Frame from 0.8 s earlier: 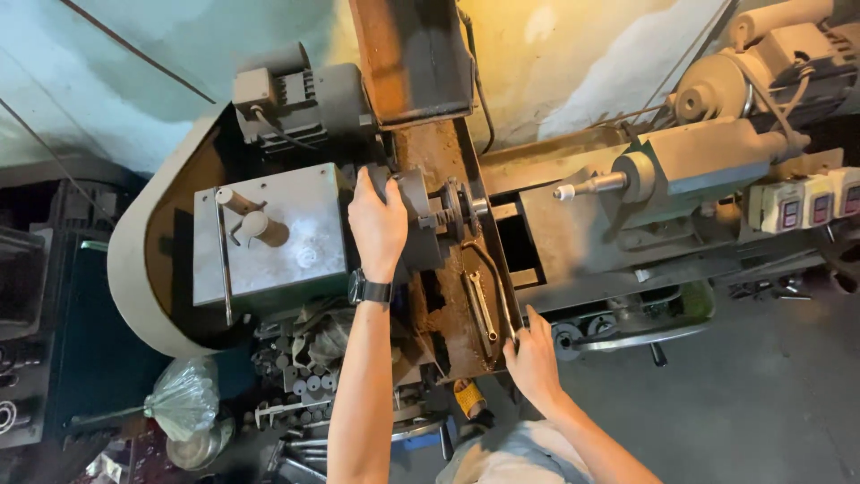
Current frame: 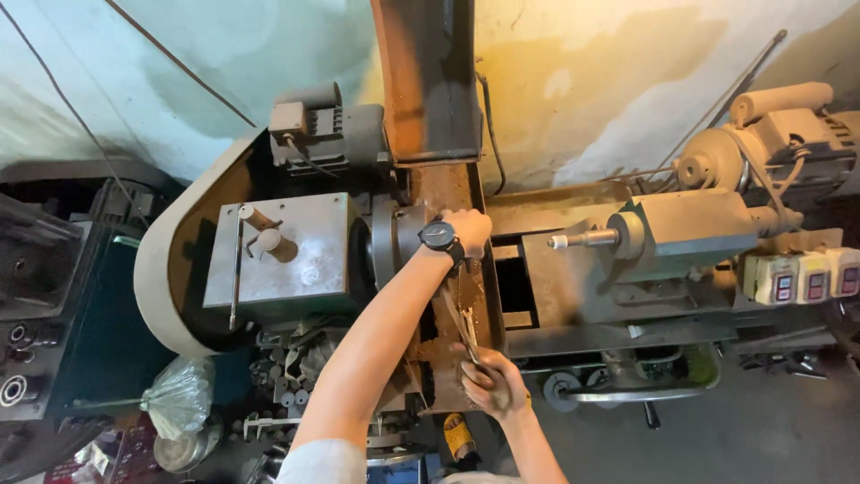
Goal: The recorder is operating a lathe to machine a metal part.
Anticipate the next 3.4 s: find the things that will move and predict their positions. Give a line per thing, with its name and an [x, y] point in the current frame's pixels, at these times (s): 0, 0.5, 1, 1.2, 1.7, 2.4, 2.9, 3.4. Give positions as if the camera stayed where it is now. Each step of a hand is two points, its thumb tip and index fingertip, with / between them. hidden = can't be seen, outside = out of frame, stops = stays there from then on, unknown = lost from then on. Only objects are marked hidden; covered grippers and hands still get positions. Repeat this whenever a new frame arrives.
bent metal wrench bar: [460, 324] [445, 321] [441, 325] [448, 327] [493, 322] stops
hinged metal chuck guard: [427, 78] [427, 78] [427, 78] [427, 78] [427, 78] [427, 78] [439, 42] outside
left hand: [470, 247]/[472, 239] [470, 249]/[467, 245] [479, 253]/[474, 245] [485, 255]/[473, 246] [536, 275]/[532, 247] [309, 280]/[272, 275] outside outside
right hand: [479, 359]/[451, 352] [455, 343]/[440, 336] [445, 346]/[432, 338] [465, 352]/[445, 347] [502, 366]/[504, 353] [530, 389]/[526, 364] unknown

